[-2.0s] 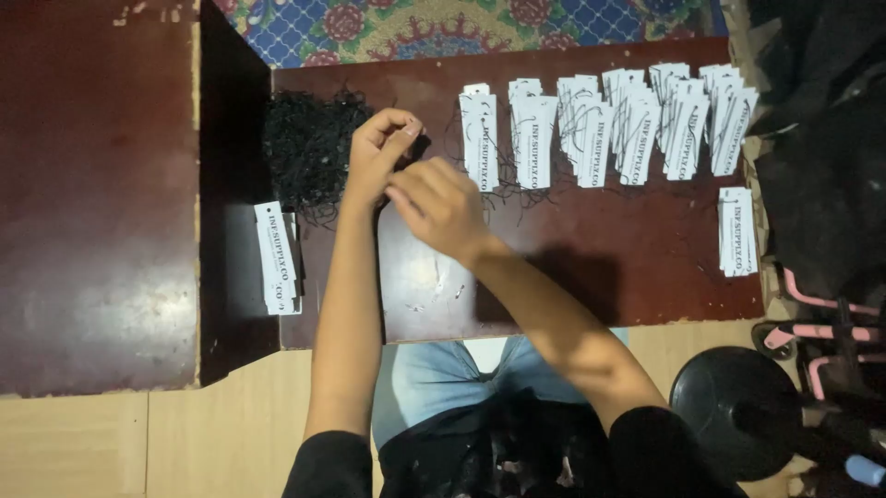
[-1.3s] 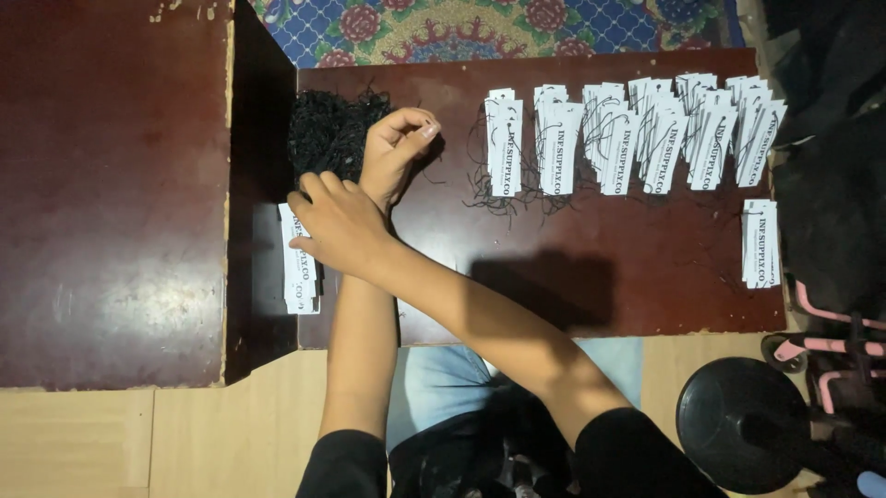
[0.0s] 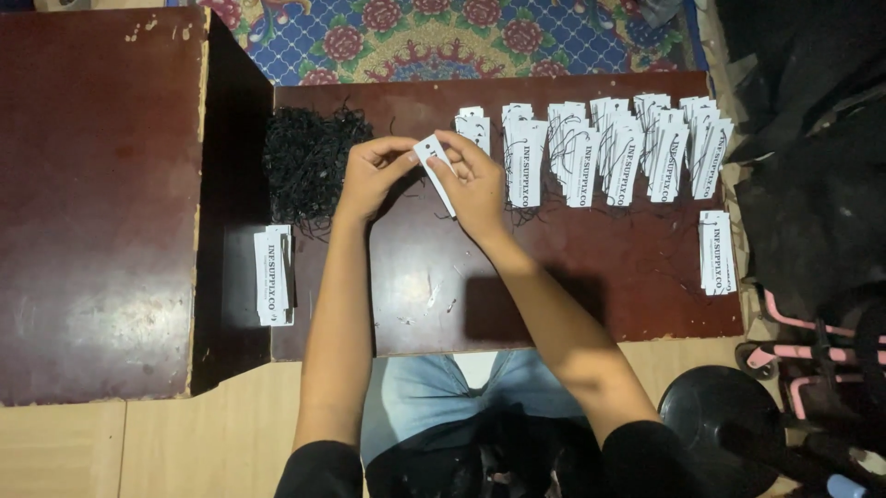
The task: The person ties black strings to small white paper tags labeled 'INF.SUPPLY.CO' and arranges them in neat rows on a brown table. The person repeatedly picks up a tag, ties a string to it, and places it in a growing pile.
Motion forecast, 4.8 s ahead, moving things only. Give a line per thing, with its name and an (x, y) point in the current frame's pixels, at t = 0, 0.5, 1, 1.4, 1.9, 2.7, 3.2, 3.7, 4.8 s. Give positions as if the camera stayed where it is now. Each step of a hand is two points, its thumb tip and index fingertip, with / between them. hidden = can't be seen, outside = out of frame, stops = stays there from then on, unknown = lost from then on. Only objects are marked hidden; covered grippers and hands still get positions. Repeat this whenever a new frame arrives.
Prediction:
white paper tag: (438, 172) (442, 170) (443, 167) (447, 168) (447, 178) (424, 157) (425, 155) (417, 148) (426, 160)
black string: (421, 180) (426, 177) (427, 168) (435, 156) (440, 155) (421, 157) (424, 158) (417, 151) (431, 164)
left hand: (423, 152)/(424, 141) (431, 154)/(436, 144) (428, 146)/(432, 144) (432, 152)/(438, 148) (436, 154)/(444, 152) (400, 130)/(407, 135) (403, 127)/(409, 124) (396, 124)/(395, 117) (363, 125)/(398, 125)
right hand: (432, 158)/(436, 134) (433, 155)/(435, 136) (430, 155)/(433, 136) (434, 153)/(435, 144) (445, 151)/(442, 153) (450, 190)/(441, 204) (431, 198)/(429, 208) (421, 191)/(425, 200) (439, 160)/(436, 156)

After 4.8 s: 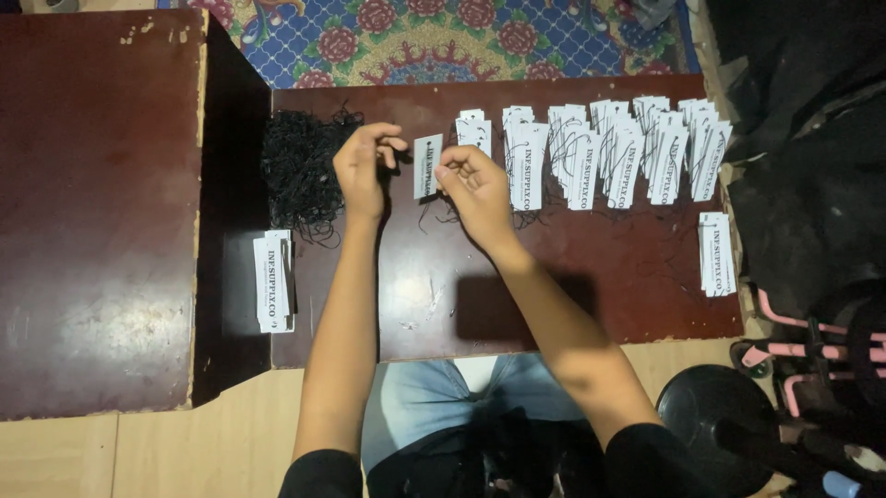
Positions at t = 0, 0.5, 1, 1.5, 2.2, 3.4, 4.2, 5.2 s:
white paper tag: (428, 166) (550, 201) (741, 248) (722, 256) (719, 242) (716, 251) stops
black string: (432, 170) (562, 200) (749, 247) (729, 254) hidden hidden hidden hidden
left hand: (364, 131)/(399, 130) (414, 131)/(417, 141) (415, 137)/(418, 151) (414, 139)/(417, 153) (415, 138)/(418, 154) (340, 123)/(343, 115) (364, 142)/(359, 137) (358, 119)/(359, 110)
right hand: (441, 166)/(437, 161) (565, 202)/(564, 194) (763, 258)/(753, 248) (747, 257)/(741, 249) (705, 240)/(727, 230) (374, 229)/(374, 231) (376, 234)/(372, 228) (394, 195)/(391, 187)

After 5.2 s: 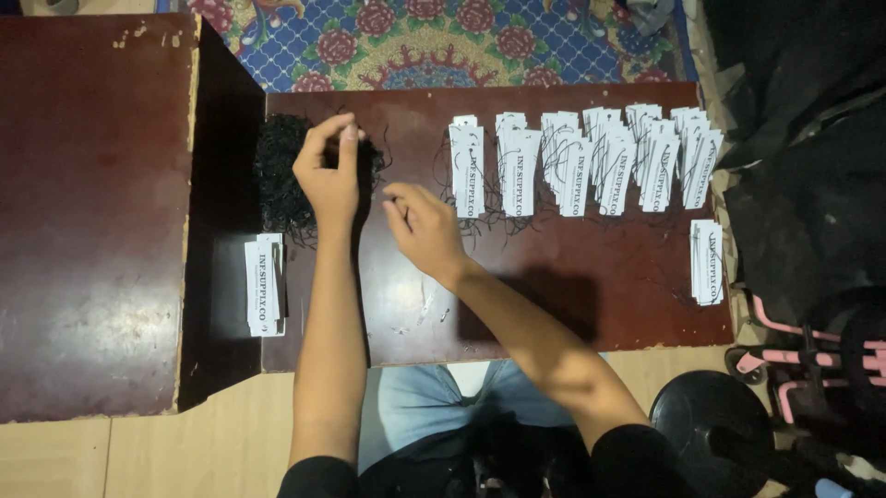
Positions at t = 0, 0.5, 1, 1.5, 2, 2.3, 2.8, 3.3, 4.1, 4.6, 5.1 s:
black string: (364, 140) (403, 168) (406, 169) (392, 180) (398, 162) (398, 168) (409, 180) (416, 181) (408, 169) (404, 189) (404, 193)
left hand: (352, 127)/(354, 118) (400, 167)/(404, 133) (369, 138)/(365, 122) (330, 126)/(329, 119) (370, 139)/(364, 119) (389, 146)/(372, 122) (410, 157)/(415, 137) (414, 161)/(417, 139) (395, 147)/(403, 143) stops
right hand: (389, 202)/(385, 193) (413, 176)/(407, 155) (458, 161)/(453, 161) (452, 171)/(442, 179) (425, 177)/(413, 177) (410, 183)/(404, 171) (410, 178)/(404, 172) (419, 174)/(413, 169) (336, 225)/(338, 219) (263, 299)/(253, 243) (263, 296)/(249, 249)

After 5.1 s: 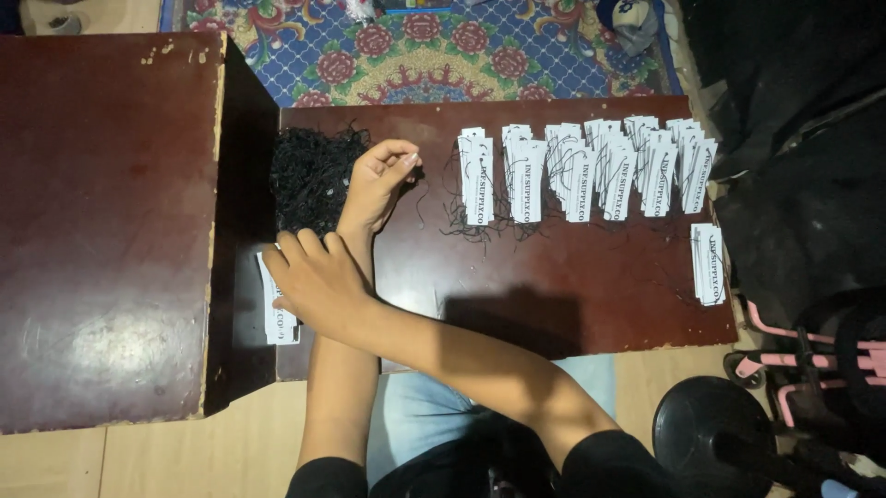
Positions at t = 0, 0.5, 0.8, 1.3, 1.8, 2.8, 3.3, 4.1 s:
white paper tag: (280, 304) (299, 269) (440, 198) (431, 208) (437, 203) (446, 188) stops
left hand: (415, 155)/(414, 146) (417, 159)/(414, 149) (416, 154)/(416, 149) (425, 170)/(421, 159) (423, 170)/(422, 146) (427, 174)/(426, 163) (429, 181)/(425, 155) (421, 171)/(411, 160)
right hand: (282, 299)/(272, 251) (300, 265)/(296, 245) (440, 186)/(429, 193) (429, 201)/(438, 182) (433, 193)/(441, 173) (444, 191)/(446, 174) (436, 193)/(437, 178) (437, 190)/(435, 177)

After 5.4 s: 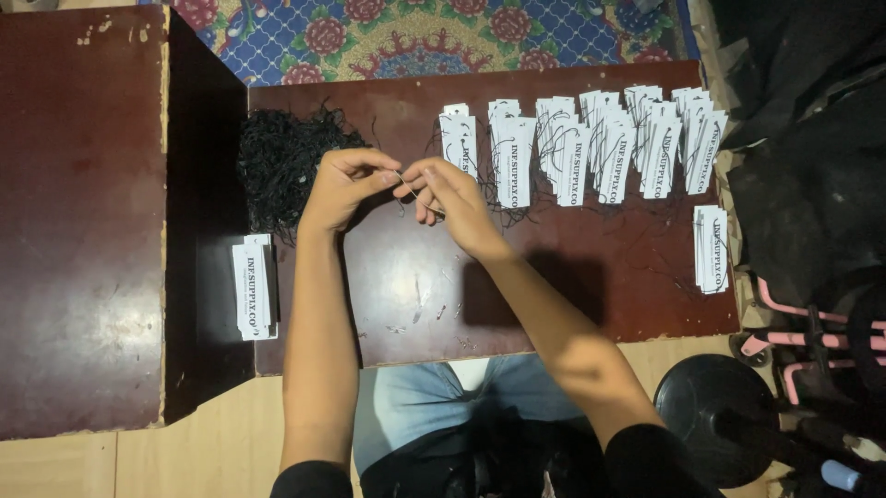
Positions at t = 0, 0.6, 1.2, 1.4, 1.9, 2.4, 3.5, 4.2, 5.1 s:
white paper tag: (422, 198) (422, 216) (413, 228) (397, 228) (399, 196) (401, 188) (382, 174) stops
black string: (401, 190) (402, 191) (405, 199) (400, 201) (399, 185) (400, 184) (396, 212) stops
left hand: (398, 178)/(397, 163) (401, 191)/(400, 181) (402, 203)/(405, 190) (399, 203)/(401, 188) (384, 165)/(387, 155) (384, 159)/(386, 149) (363, 138)/(355, 125) (367, 139)/(359, 126) (371, 141)/(364, 126)
right hand: (429, 170)/(404, 175) (410, 189)/(400, 175) (412, 192)/(406, 190) (413, 198)/(408, 203) (414, 196)/(412, 205) (418, 191)/(419, 200) (407, 218)/(414, 215) (454, 182)/(481, 187) (460, 193)/(465, 189)

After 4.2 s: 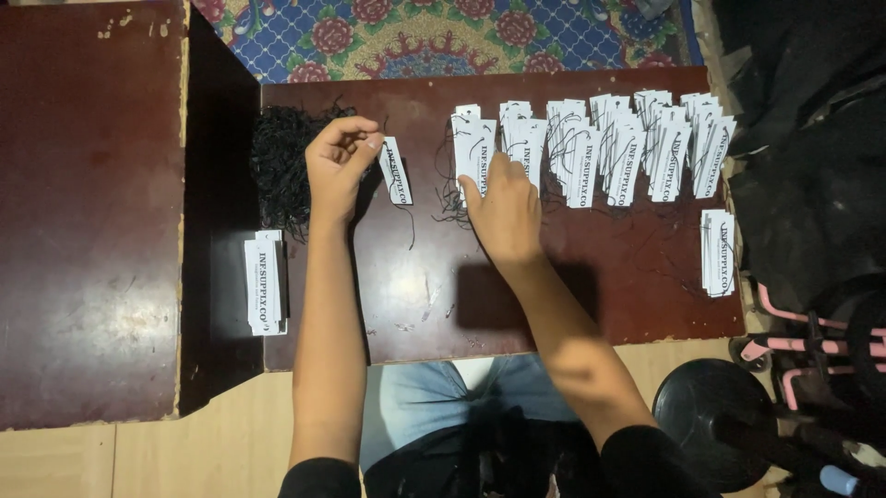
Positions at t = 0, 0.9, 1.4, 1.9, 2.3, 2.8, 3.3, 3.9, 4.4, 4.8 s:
white paper tag: (396, 172) (398, 176) (438, 201) (444, 197) (442, 194) (435, 195) (438, 198) (440, 200) (436, 192) (437, 193)
black string: (408, 212) (410, 215) (421, 234) (427, 230) stops
left hand: (381, 136)/(373, 122) (385, 138)/(378, 123) (442, 167)/(442, 138) (449, 163)/(447, 136) (444, 159)/(442, 131) (436, 159)/(432, 130) (440, 162)/(438, 132) (441, 165)/(439, 135) (434, 156)/(429, 130) (435, 158)/(431, 132)
right hand: (465, 180)/(492, 186) (470, 192)/(476, 187) (468, 192)/(467, 185) (465, 188)/(461, 165) (462, 173)/(465, 148) (457, 169)/(467, 144) (457, 154)/(458, 135) (465, 158)/(465, 135) (517, 136)/(531, 117) (509, 145)/(521, 119)

